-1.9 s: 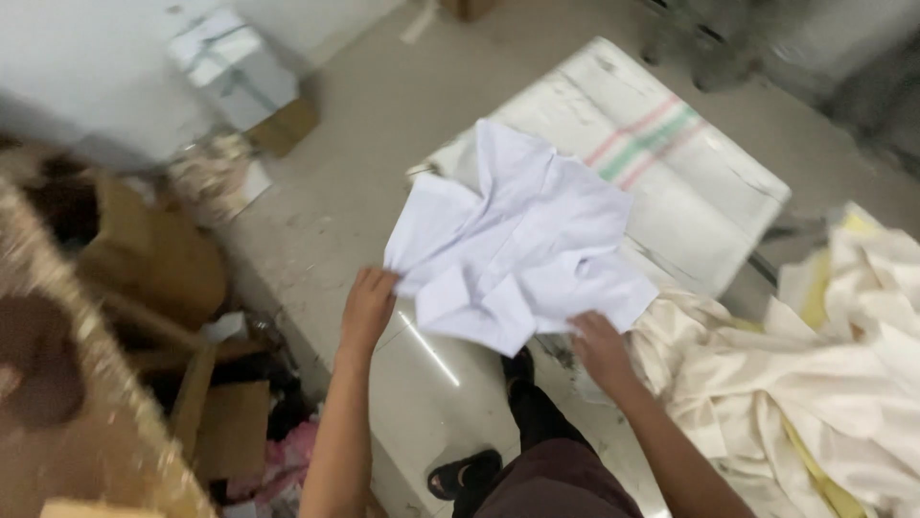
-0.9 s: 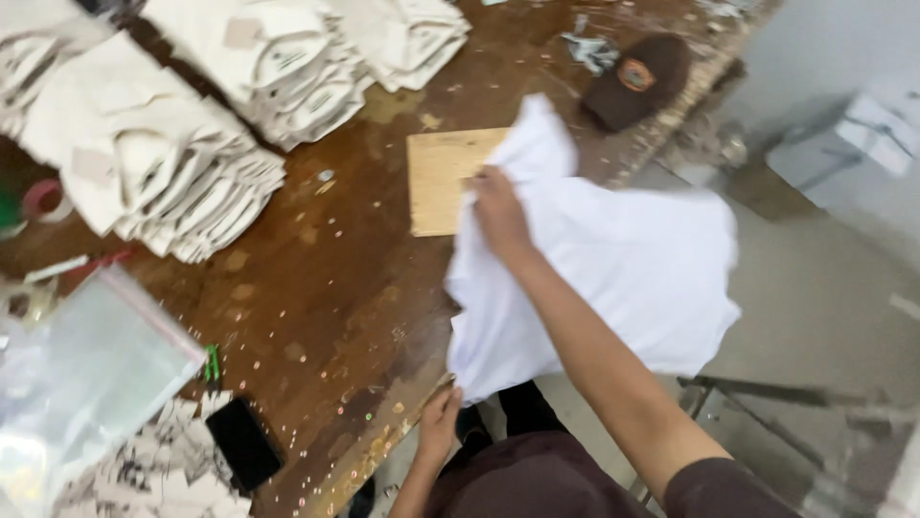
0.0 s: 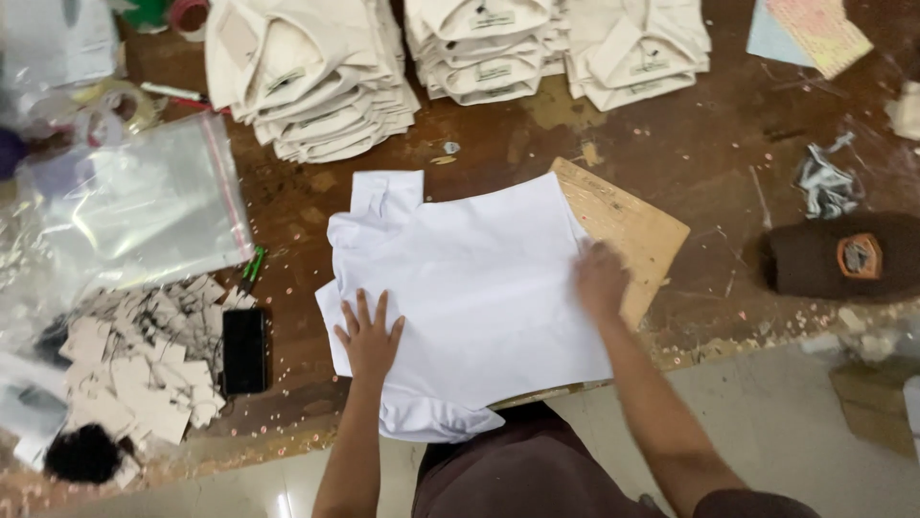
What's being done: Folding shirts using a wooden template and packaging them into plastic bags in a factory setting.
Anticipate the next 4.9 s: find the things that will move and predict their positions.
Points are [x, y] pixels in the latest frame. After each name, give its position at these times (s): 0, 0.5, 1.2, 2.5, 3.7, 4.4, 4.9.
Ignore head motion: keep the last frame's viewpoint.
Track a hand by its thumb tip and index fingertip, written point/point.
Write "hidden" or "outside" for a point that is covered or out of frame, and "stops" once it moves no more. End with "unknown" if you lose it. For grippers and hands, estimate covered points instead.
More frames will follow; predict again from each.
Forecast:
white short-sleeved shirt: [467, 299] [455, 308] [472, 311] [453, 325] [459, 302] [467, 284] [458, 271]
wooden folding board: [625, 237] [609, 241] [400, 347] [363, 321] stops
left hand: [403, 319]/[385, 294] [395, 365]/[377, 341] [307, 402]/[314, 386] [297, 429]/[288, 421] [436, 406]/[439, 386] [431, 379]/[424, 349] [353, 204]/[335, 194]
right hand: [576, 261]/[597, 242] [632, 230]/[658, 219] [407, 279]/[412, 277] [541, 391]/[555, 371] [469, 409]/[470, 374] [542, 354]/[563, 322] [517, 212]/[521, 189]

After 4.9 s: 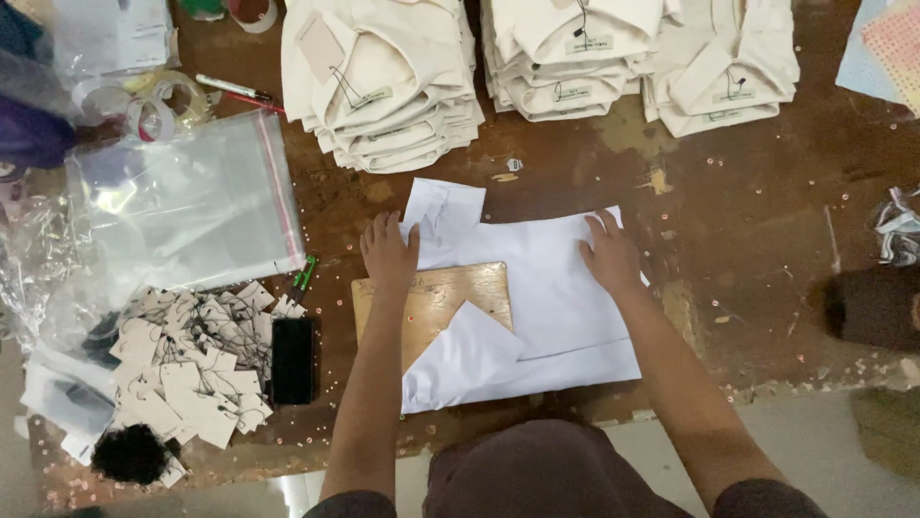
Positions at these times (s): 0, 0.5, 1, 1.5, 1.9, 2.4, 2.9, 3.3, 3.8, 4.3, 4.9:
white short-sleeved shirt: [520, 302] [516, 316] [511, 340] [515, 332] [512, 324] [462, 365] [446, 352] [417, 365] [452, 334] [449, 333] [448, 329]
wooden folding board: [431, 324] [431, 324] [431, 324] [431, 324] [431, 324] [431, 324] [380, 346] [451, 382] [515, 382] [513, 379] [519, 352]
left hand: [414, 227]/[395, 215] [430, 280]/[422, 275] [471, 382]/[472, 349] [583, 399]/[581, 372] [628, 380]/[630, 373] [450, 428]/[450, 425] [417, 424]/[403, 425] [398, 452]/[385, 456] [444, 427]/[432, 417] [441, 409]/[431, 403] [443, 400]/[434, 392]
right hand: [583, 245]/[589, 220] [596, 268]/[594, 260] [560, 304]/[555, 275] [613, 272]/[617, 249] [617, 269]/[625, 262] [445, 273]/[447, 276] [437, 288]/[432, 265] [477, 335]/[462, 299] [535, 306]/[538, 295] [522, 310]/[528, 303] [536, 369]/[539, 359]

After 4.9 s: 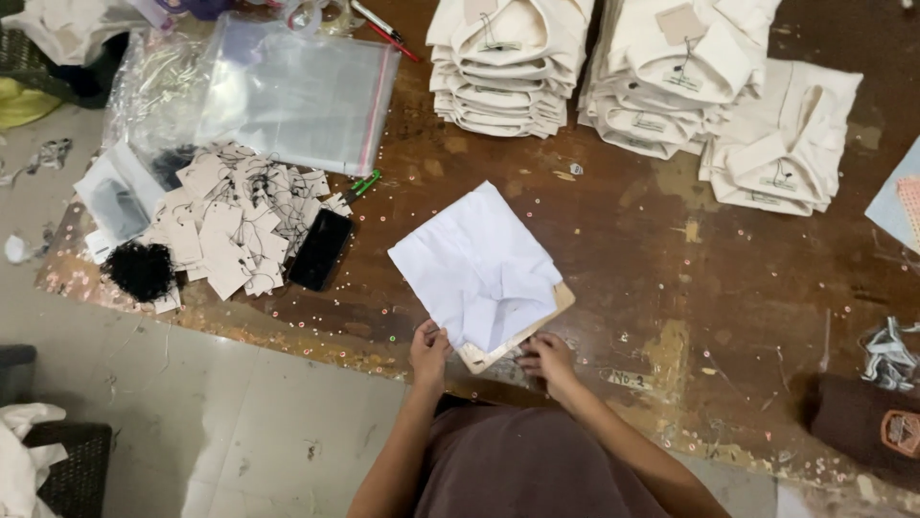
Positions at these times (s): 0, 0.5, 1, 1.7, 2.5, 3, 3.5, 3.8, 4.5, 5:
white short-sleeved shirt: [476, 265] [486, 258] [464, 273] [443, 256] [452, 234] [440, 215] [453, 218] [510, 260] [596, 369] [541, 394]
wooden folding board: [517, 331] [593, 356] [654, 293] stops
clear plastic bag: hidden hidden hidden hidden hidden [283, 68] [295, 75] [369, 155] [448, 282] [482, 286]
left hand: [443, 328]/[434, 323] [453, 316]/[449, 320] [423, 322]/[423, 334] [409, 278]/[389, 255] [456, 281]/[456, 246] [364, 150]/[362, 146] [344, 119]/[345, 117] [423, 229]/[417, 234] [518, 346]/[512, 311] [516, 338]/[533, 338]
right hand: [533, 339]/[537, 337] [653, 407]/[654, 400] [589, 307]/[596, 303] [481, 265]/[494, 258] [437, 248]/[446, 261] [433, 224]/[442, 233] [451, 222]/[456, 234] [502, 274]/[510, 283] [588, 386]/[596, 392] [555, 405]/[558, 394]

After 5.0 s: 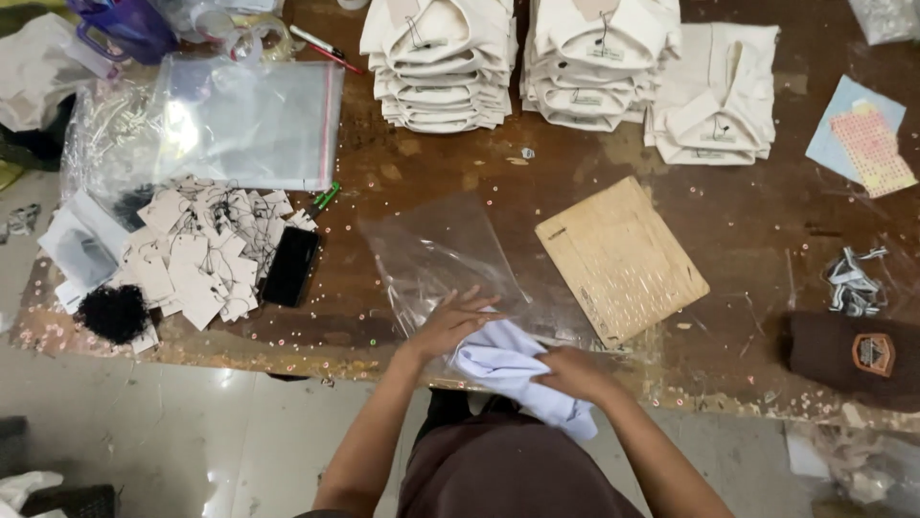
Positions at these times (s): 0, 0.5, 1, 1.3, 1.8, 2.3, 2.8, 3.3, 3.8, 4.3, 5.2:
white short-sleeved shirt: [520, 371] [481, 290] [442, 298] [450, 311] [449, 298] [452, 292] [436, 289] [475, 243] [460, 215] [463, 240] [463, 240]
clear plastic bag: [446, 273] [471, 287] [447, 293] [447, 297] [443, 291] [450, 292] [448, 298] [480, 251] [467, 232] [479, 255] [469, 260]
thin adhesive backing strip: hidden hidden hidden hidden hidden hidden hidden hidden hidden [464, 345] [786, 285]
left hand: [485, 318]/[503, 316] [568, 387]/[582, 369] [528, 376]/[543, 351] [529, 386]/[535, 348] [524, 338]/[534, 332] [517, 368]/[530, 347] [434, 352]/[410, 361] [512, 284]/[504, 270] [435, 318]/[411, 289] [448, 350]/[446, 340] [405, 326]/[415, 339]
right hand: [534, 378]/[537, 368] [502, 350]/[505, 330] [479, 324]/[482, 294] [462, 326]/[459, 292] [431, 272]/[448, 241] [487, 353]/[485, 345] [481, 322]/[490, 283] [501, 318]/[477, 321] [513, 300]/[520, 277] [480, 357]/[472, 344] [731, 307]/[729, 304]

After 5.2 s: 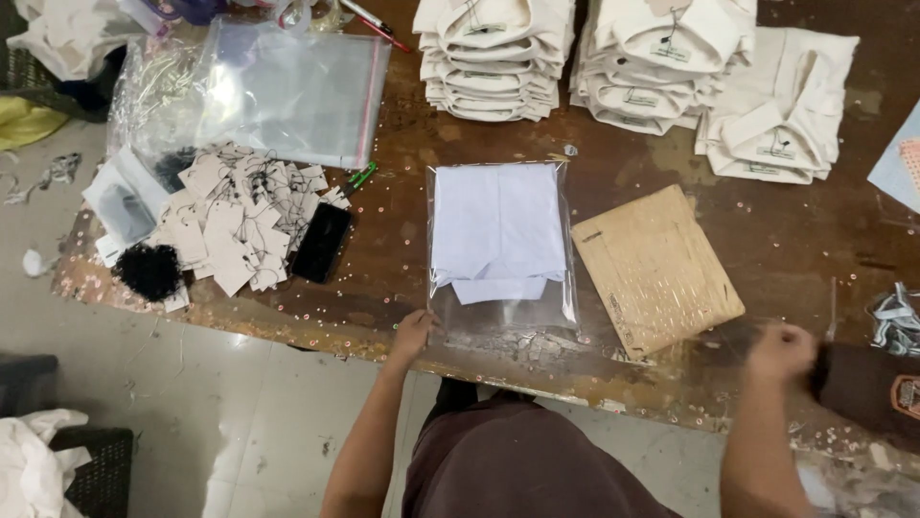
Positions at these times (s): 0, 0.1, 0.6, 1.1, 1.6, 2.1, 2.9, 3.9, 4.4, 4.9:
white short-sleeved shirt: [497, 230] [497, 230] [497, 230] [500, 265] [502, 269] [499, 243] [471, 286] hidden hidden hidden
clear plastic bag: [500, 252] [501, 251] [499, 257] [497, 264] [498, 267] [495, 241] [471, 288] hidden hidden hidden
left hand: [429, 311]/[438, 324] [430, 310]/[433, 325] [437, 336]/[436, 330] [435, 313]/[426, 312] [458, 348]/[463, 313] [553, 312]/[569, 307] [530, 373]/[540, 361] [518, 451]/[549, 458] outside outside
right hand: [767, 330]/[765, 326] [780, 332]/[795, 330] [574, 335]/[558, 321] [568, 311]/[567, 306] [530, 352]/[531, 315] [499, 345]/[508, 322] [495, 248]/[497, 251] [543, 453]/[552, 444] outside outside

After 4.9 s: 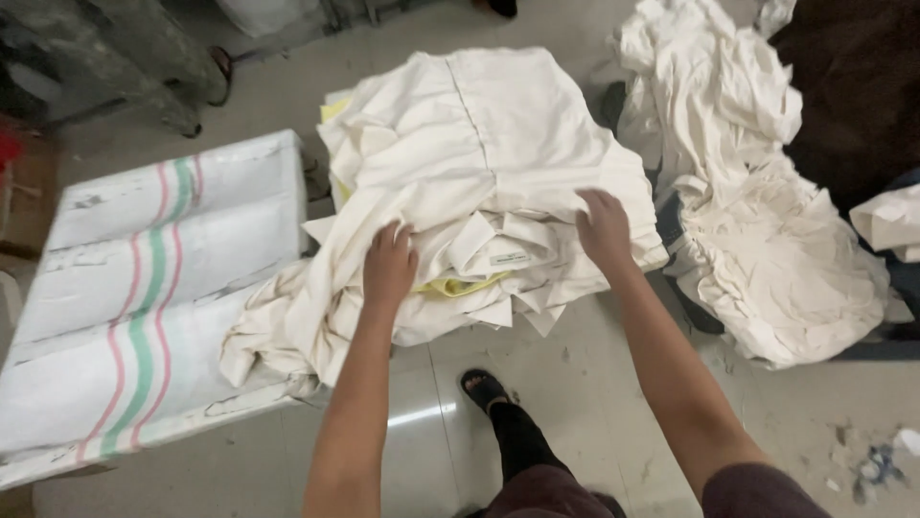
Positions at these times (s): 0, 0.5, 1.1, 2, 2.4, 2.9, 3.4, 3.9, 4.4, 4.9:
cream long-sleeved shirt: [474, 158] [492, 130] [481, 147] outside outside outside outside outside outside outside
left hand: [413, 254]/[409, 231] [426, 194]/[434, 183] [441, 238]/[442, 225] outside outside outside outside outside outside outside
right hand: [583, 213]/[580, 198] [601, 204]/[594, 191] [616, 233]/[612, 226] outside/[372, 509] outside outside outside outside outside outside

